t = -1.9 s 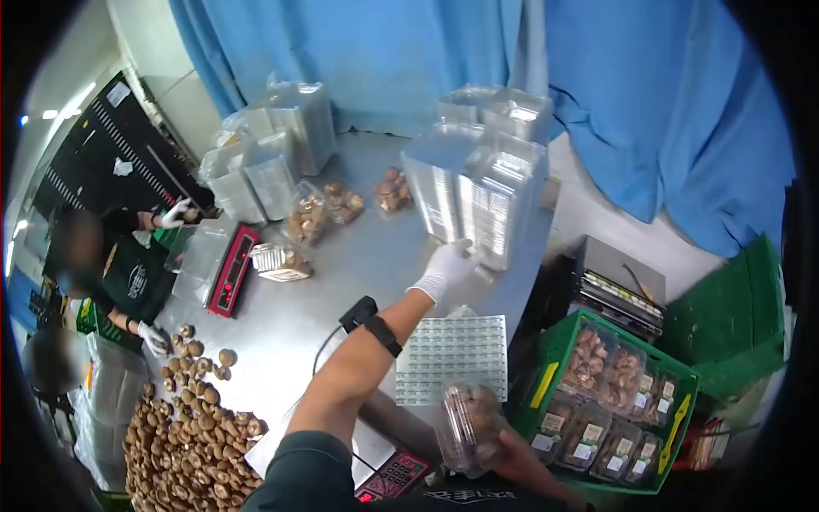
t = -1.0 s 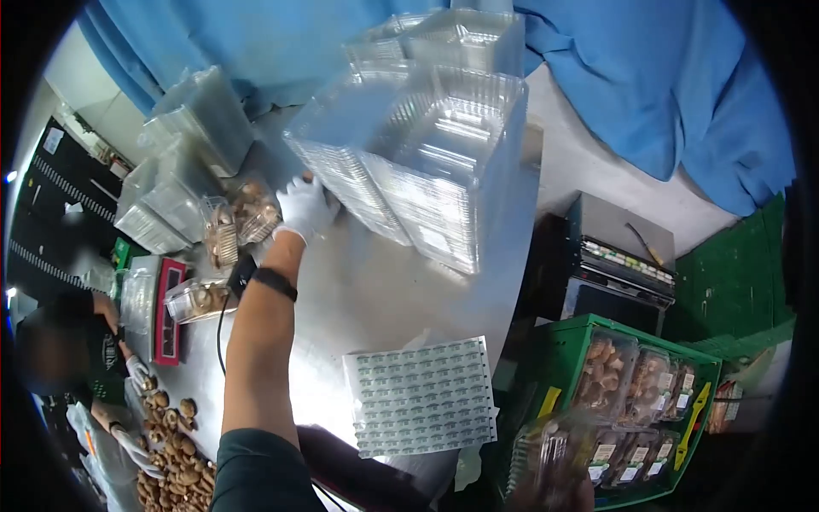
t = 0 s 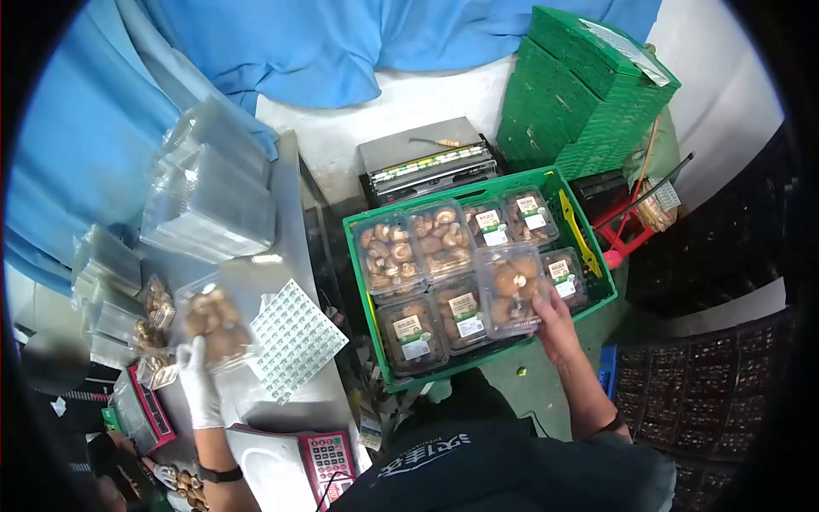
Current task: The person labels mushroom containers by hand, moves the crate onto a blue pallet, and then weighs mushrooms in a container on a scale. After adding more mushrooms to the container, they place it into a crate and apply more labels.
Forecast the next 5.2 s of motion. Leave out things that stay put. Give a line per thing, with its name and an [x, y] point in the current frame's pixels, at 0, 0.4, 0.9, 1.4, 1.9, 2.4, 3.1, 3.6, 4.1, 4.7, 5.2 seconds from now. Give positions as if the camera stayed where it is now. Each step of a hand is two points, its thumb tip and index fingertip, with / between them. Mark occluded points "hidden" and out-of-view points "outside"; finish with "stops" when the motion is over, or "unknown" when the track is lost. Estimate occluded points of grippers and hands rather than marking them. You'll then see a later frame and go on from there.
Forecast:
clear clamshell box of mushrooms: [514, 289] [546, 219] [534, 205] [538, 211] [531, 209] [552, 201] [503, 278] outside outside outside outside
clear clamshell box of mushrooms: [212, 323] [477, 219] [485, 224] [475, 222] [475, 222] [475, 222] [475, 222] [475, 222] hidden hidden hidden
left hand: [196, 340]/[196, 354] [474, 226]/[460, 228] [507, 276]/[499, 250] [420, 403]/[418, 397] [423, 422]/[422, 415] [497, 343]/[499, 334] [482, 338]/[468, 324] outside/[388, 497] outside outside outside
right hand: [536, 299]/[535, 281] [570, 226]/[565, 219] [541, 222]/[557, 199] [554, 241]/[563, 222] [549, 211]/[555, 213] [573, 199]/[583, 198] [535, 256]/[538, 249] [429, 508]/[420, 497] outside outside outside

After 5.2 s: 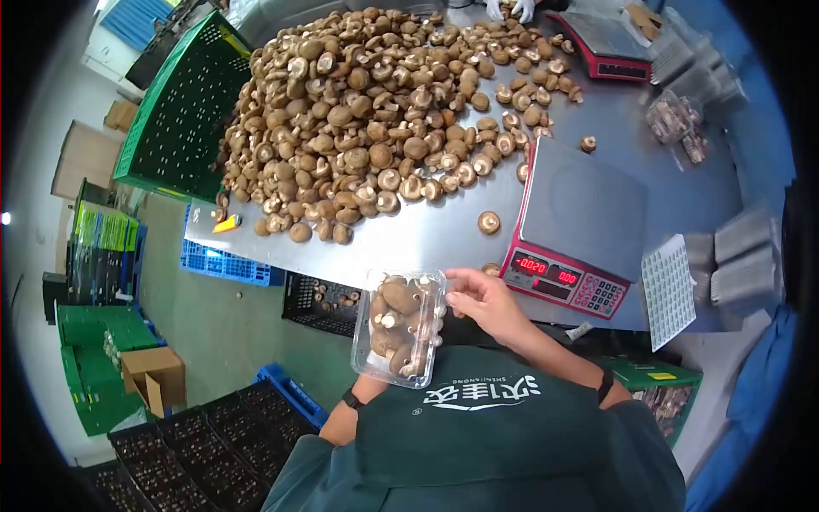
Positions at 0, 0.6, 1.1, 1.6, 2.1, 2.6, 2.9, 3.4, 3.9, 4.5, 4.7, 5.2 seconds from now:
clear clamshell box of mushrooms: [401, 326] [412, 302] [427, 297] [429, 266] [423, 271] [418, 268] [418, 275] [414, 277] [425, 268] [419, 270] [476, 242] [601, 222]
left hand: [386, 293]/[427, 291] [399, 274]/[430, 273] [412, 264]/[439, 266] [417, 323]/[381, 266] [398, 292]/[381, 258] [378, 262]/[359, 243] [376, 264]/[363, 248] [378, 268]/[371, 256] [378, 270]/[379, 263] [371, 266]/[376, 260] [428, 228]/[431, 220] [450, 168]/[456, 163]
right hand: [451, 297]/[443, 277] [443, 287]/[446, 271] [459, 273]/[461, 266] [462, 274]/[464, 268] [461, 273]/[470, 270] [459, 274]/[465, 249] [423, 264]/[402, 254] [384, 258]/[387, 229] [426, 331]/[426, 318] [464, 269]/[467, 260] [533, 253]/[532, 242] [634, 255]/[630, 251]

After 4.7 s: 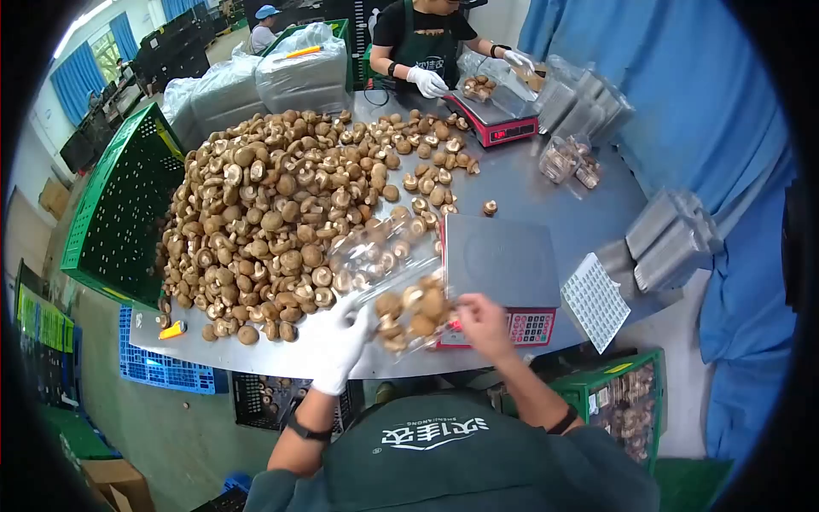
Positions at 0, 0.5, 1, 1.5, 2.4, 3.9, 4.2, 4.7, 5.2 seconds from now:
clear clamshell box of mushrooms: [412, 314] [513, 269] stops
brown shiitake mushroom: [430, 338] [430, 338] [430, 338] [425, 333] [418, 297] [418, 297] [418, 297] [418, 297] [428, 283]
shiitake mushroom with pale underside: hidden hidden hidden hidden [369, 268] [516, 256] stops
left hand: [370, 310]/[371, 303] [377, 257]/[380, 252] [410, 344]/[411, 324] [427, 343]/[419, 315] [365, 274]/[367, 264] [401, 267]/[402, 258] [390, 277]/[388, 269] [406, 291]/[401, 277] [417, 293]/[419, 274]
right hand: [461, 310]/[459, 302] [549, 284]/[546, 283] [550, 293]/[545, 294] [547, 296]/[542, 297] [560, 305]/[555, 306] [568, 253]/[561, 254] [567, 261]/[562, 261] [565, 265]/[559, 265] [566, 268]/[560, 270]

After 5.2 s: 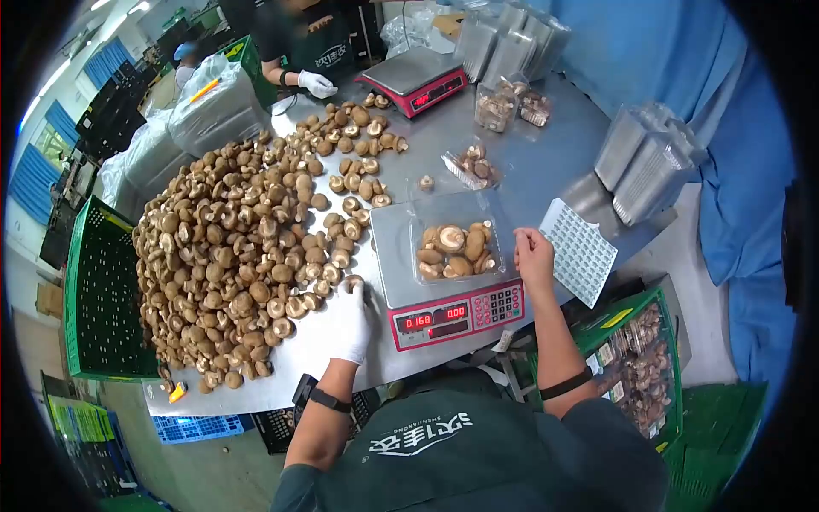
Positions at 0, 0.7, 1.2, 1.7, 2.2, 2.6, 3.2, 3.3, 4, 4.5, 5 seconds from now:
brown shiitake mushroom: [367, 291] [365, 266] [440, 251] [429, 255] [427, 255] [427, 256] hidden hidden hidden hidden hidden
left hand: [362, 302]/[360, 282] [363, 281]/[364, 261] [435, 271]/[446, 249] [370, 274]/[369, 254] [374, 295]/[372, 282] [384, 294]/[386, 288] [414, 279]/[418, 296] [417, 280]/[422, 295] [408, 268]/[420, 283] [415, 272]/[420, 281] [422, 278]/[427, 288]
right hand: [518, 234]/[513, 236] [516, 230]/[512, 232] [524, 230]/[518, 234] [506, 200]/[503, 202] [490, 194]/[495, 190] [484, 199]/[489, 196] [480, 202]/[481, 203] [478, 202]/[479, 204] [513, 254]/[489, 237] [503, 260]/[500, 260] [502, 270]/[502, 256]

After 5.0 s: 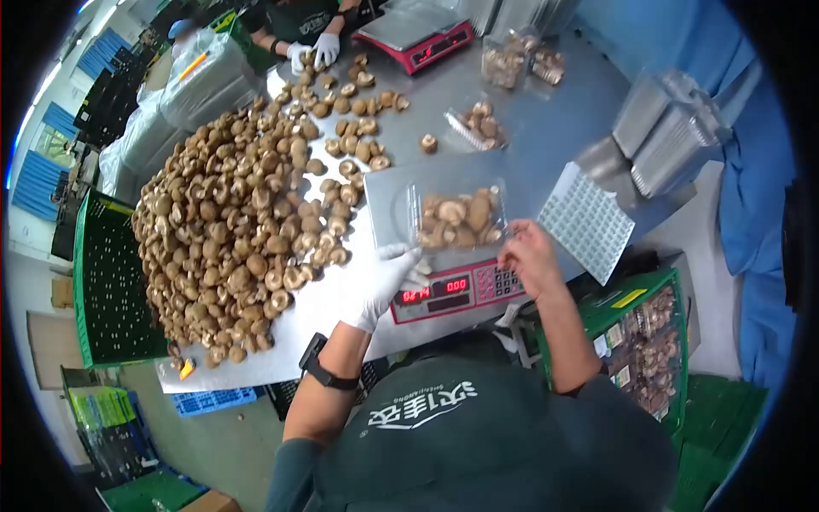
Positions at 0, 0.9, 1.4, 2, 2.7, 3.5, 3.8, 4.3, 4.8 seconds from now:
clear clamshell box of mushrooms: [458, 219] [460, 222] [355, 257] [292, 327] [307, 342] [315, 323] [312, 324] [310, 327] [335, 321]
clear clamshell box of mushrooms: [477, 125] [477, 125] [477, 125] [477, 125] [474, 123] [466, 194] [468, 192] [468, 192] [465, 199]
left hand: [417, 250]/[424, 261] [427, 220]/[404, 225] [300, 271]/[314, 249] [265, 353]/[279, 333] [279, 367]/[292, 348] [282, 346]/[295, 327] [282, 349]/[293, 330] [280, 352]/[294, 333] [309, 338]/[313, 323]
right hand: [507, 242]/[507, 227] [507, 216]/[503, 217] [523, 229]/[518, 234] [540, 153]/[539, 157] [501, 117]/[508, 129] [506, 170]/[512, 159] [541, 160]/[543, 155] [529, 159]/[530, 155] [487, 176]/[497, 171]

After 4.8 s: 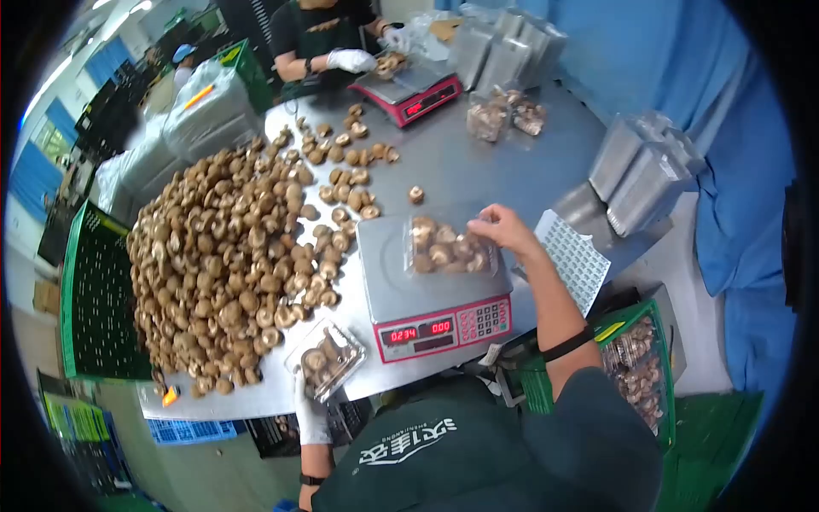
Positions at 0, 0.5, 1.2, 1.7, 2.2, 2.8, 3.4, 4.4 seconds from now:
clear clamshell box of mushrooms: [325, 358] [321, 325] [412, 357] [604, 453] [649, 435] stops
clear clamshell box of mushrooms: [449, 247] [426, 251] [494, 176] stops
green and white product label: hidden hidden hidden hidden [517, 366] [505, 361] [592, 426] [553, 428]
white label backing strip: hidden hidden hidden hidden [540, 410] [507, 384] [559, 402] [518, 386]
left hand: [299, 374]/[303, 360] [292, 348]/[308, 325] [371, 367]/[385, 345] [580, 462]/[589, 431] [532, 406]/[528, 402] [487, 357]/[485, 347] [563, 426]/[569, 419] [542, 435]/[552, 427]
right hand: [470, 225]/[479, 220] [473, 226]/[477, 236] [510, 343]/[503, 337] [616, 471]/[623, 456] [658, 440]/[662, 438] [648, 429]/[653, 422] [570, 435]/[579, 423] [553, 440]/[559, 434]

